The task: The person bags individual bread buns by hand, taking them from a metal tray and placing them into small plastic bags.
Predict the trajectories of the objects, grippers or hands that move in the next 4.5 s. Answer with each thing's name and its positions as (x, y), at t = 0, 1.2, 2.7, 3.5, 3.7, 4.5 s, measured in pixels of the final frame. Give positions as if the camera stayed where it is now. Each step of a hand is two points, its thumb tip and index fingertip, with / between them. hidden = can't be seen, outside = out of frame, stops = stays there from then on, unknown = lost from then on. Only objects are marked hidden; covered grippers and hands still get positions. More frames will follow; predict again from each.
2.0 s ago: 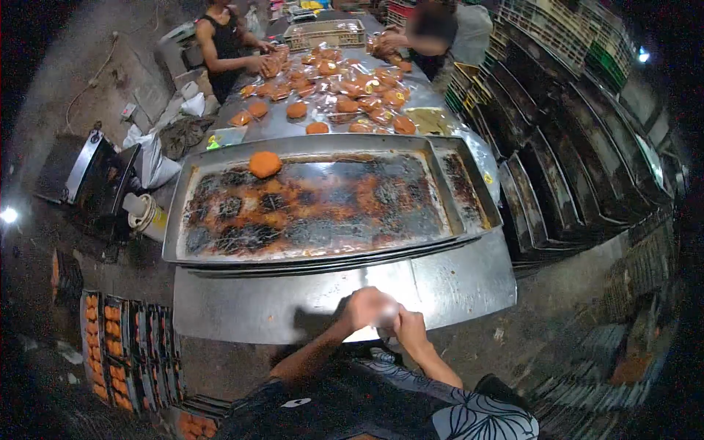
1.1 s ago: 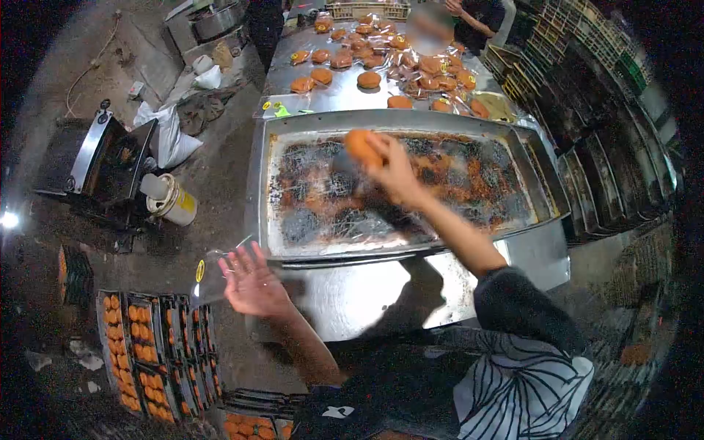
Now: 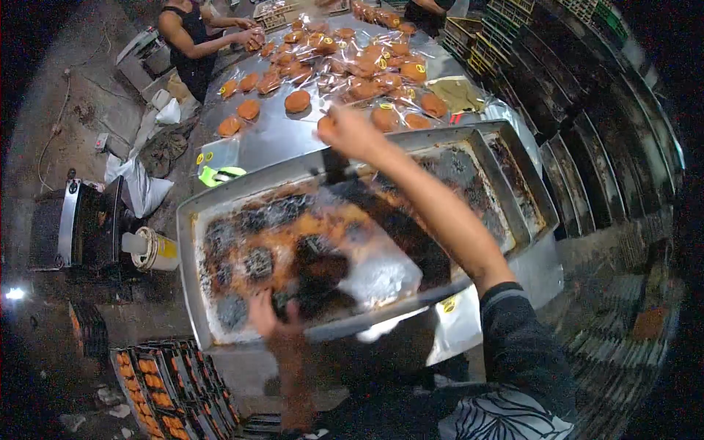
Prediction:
bagged bread bun: (297, 102) (296, 101) (282, 60) hidden hidden hidden
round bread bun: (326, 129) (326, 129) (326, 129) (418, 141) (440, 242) (463, 253)
left hand: (289, 300)/(271, 291) (289, 299)/(286, 307) (288, 312)/(284, 307) (284, 314)/(285, 320) (299, 351)/(290, 341) (497, 347)/(494, 348)
right hand: (319, 132)/(326, 116) (296, 103)/(297, 103) (290, 30)/(288, 27) (432, 157)/(436, 139) (455, 245)/(455, 233) (495, 366)/(491, 355)

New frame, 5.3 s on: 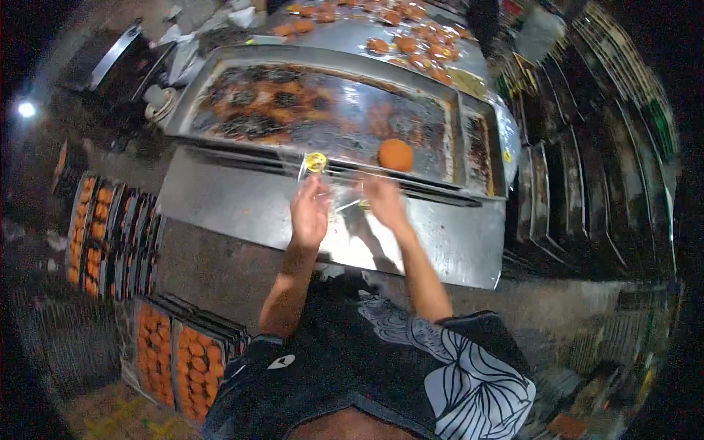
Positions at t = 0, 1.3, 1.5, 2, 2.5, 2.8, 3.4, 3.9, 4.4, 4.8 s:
metal baking tray of buns: (201, 372) (201, 372) (201, 372) (205, 377) (221, 352) (207, 348) (183, 268) (176, 235) (215, 218) (215, 218)
clear plastic bag with yellow label: hidden hidden hidden hidden hidden hidden hidden hidden (184, 328) (218, 308)
left hand: (312, 182)/(319, 179) (207, 326)/(211, 314) (198, 386)/(201, 378) (253, 420)/(255, 420) (227, 400)/(228, 396) (223, 407)/(226, 404) (135, 327)/(137, 322) (117, 254)/(97, 249) (175, 320)/(173, 312) (212, 323)/(214, 322)
right hand: (360, 186)/(364, 175) (225, 176)/(228, 163) (209, 328)/(206, 320) (205, 343)/(207, 340) (236, 311)/(236, 307) (220, 317)/(213, 307) (331, 358)/(327, 350) (213, 388)/(234, 385) (206, 312)/(217, 306) (231, 317)/(245, 318)

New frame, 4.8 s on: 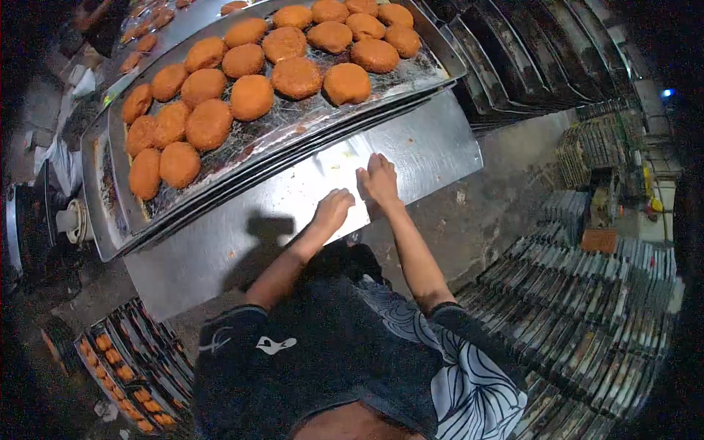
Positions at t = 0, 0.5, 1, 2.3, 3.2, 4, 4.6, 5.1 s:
clear plastic bag with yellow label: (347, 176) (370, 185) (261, 155) hidden hidden hidden hidden hidden
round bread bun: (347, 84) (347, 84) (347, 84) (347, 84) (347, 84) (273, 127) outside hidden
clear plastic bag with yellow label: hidden hidden hidden (345, 198) (245, 140) (264, 114) hidden hidden
left hand: (351, 204)/(351, 203) (378, 198)/(374, 196) (263, 162)/(264, 144) (353, 203)/(353, 195) (246, 139)/(248, 127) (304, 144)/(304, 119) (356, 198)/(351, 193) (373, 199)/(374, 196)
right hand: (367, 170)/(380, 155) (387, 197)/(386, 189) (306, 152)/(292, 132) (336, 168)/(333, 147) (325, 122)/(331, 97) (314, 141)/(345, 95) (369, 201)/(369, 204) (377, 195)/(383, 197)

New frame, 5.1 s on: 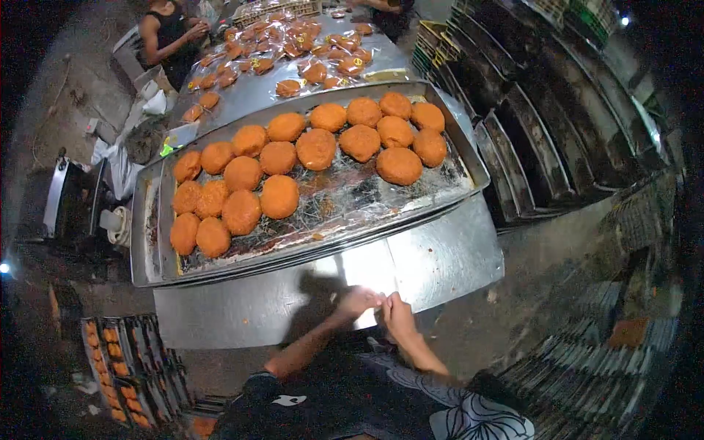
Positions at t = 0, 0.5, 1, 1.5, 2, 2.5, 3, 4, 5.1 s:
round bread bun: (279, 197) (279, 197) (216, 256) (295, 243) hidden hidden hidden hidden hidden
clear plastic bag with yellow label: (370, 277) (230, 249) (181, 247) (296, 245) hidden hidden hidden hidden hidden
round bread bun: (241, 211) (241, 211) (241, 211) (241, 211) (241, 211) (241, 211) (216, 223) (248, 241) hidden
clear plastic bag with yellow label: hidden hidden hidden hidden (366, 284) (310, 215) (154, 260) (235, 235) hidden
left hand: (379, 303)/(382, 300) (234, 249)/(238, 242) (172, 252)/(178, 233) (326, 298)/(334, 297) (377, 305)/(379, 301) (327, 294)/(314, 275) (148, 261)/(153, 249) (253, 256)/(266, 234) (376, 307)/(372, 306)
right hand: (383, 300)/(390, 303) (246, 272)/(250, 254) (227, 274)/(216, 232) (323, 246)/(331, 229) (379, 311)/(383, 310) (349, 250)/(328, 236) (216, 243)/(209, 215) (275, 277)/(309, 232) (380, 309)/(383, 307)

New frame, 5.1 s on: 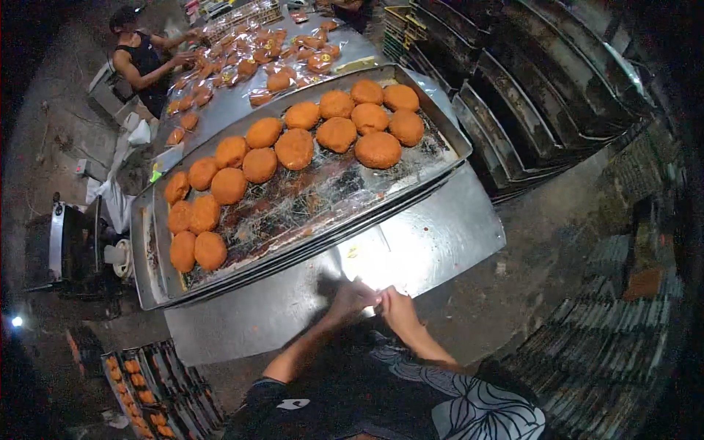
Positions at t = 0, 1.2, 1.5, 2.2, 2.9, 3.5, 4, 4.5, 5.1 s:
round bread bun: (377, 150) (273, 239) (274, 250) hidden hidden hidden hidden hidden hidden
clear plastic bag with yellow label: (363, 272) (242, 240) (243, 243) hidden hidden hidden hidden hidden hidden
round bread bun: (406, 128) (406, 128) (406, 128) (406, 128) (406, 128) (301, 221) (306, 216) hidden hidden
clear plastic bag with yellow label: hidden hidden hidden (348, 272) (291, 193) (251, 217) (307, 221) hidden hidden
left hand: (376, 292)/(373, 292) (244, 255)/(264, 225) (262, 270)/(284, 242) (354, 288)/(358, 286) (291, 211)/(295, 201) (264, 231)/(266, 204) (350, 277)/(349, 263) (370, 286)/(369, 284) (366, 280)/(367, 280)
right hand: (381, 294)/(384, 292) (278, 279)/(304, 222) (283, 279)/(314, 220) (354, 308)/(358, 301) (348, 195)/(354, 169) (306, 256)/(307, 199) (327, 194)/(328, 184) (373, 299)/(367, 293) (380, 272)/(383, 271)

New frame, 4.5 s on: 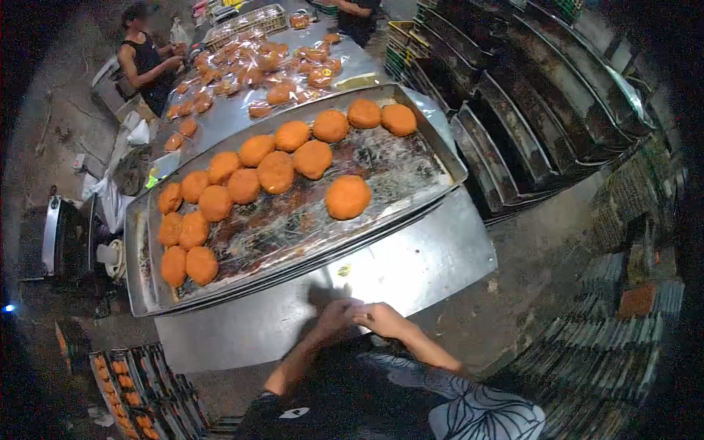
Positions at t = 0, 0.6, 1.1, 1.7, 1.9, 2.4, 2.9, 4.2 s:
round bread bun: (348, 197) (348, 197) (348, 197) (348, 197) (319, 206) (229, 296) (285, 99) hidden
clear plastic bag with yellow label: (350, 288) (346, 289) (346, 281) (263, 251) (209, 272) (225, 280) hidden hidden
clear plastic bag with yellow label: hidden hidden hidden hidden hidden hidden (353, 297) (412, 251)
left hand: (358, 310)/(357, 307) (354, 305)/(355, 304) (348, 291)/(339, 286) (260, 253)/(267, 242) (198, 272)/(205, 258) (235, 297)/(254, 277) (353, 302)/(357, 296) (407, 294)/(407, 282)
right hand: (361, 321)/(356, 315) (368, 297)/(371, 297) (360, 298)/(365, 295) (348, 245)/(324, 220) (332, 217)/(319, 192) (240, 313)/(262, 273) (302, 230)/(303, 198) (427, 263)/(409, 255)

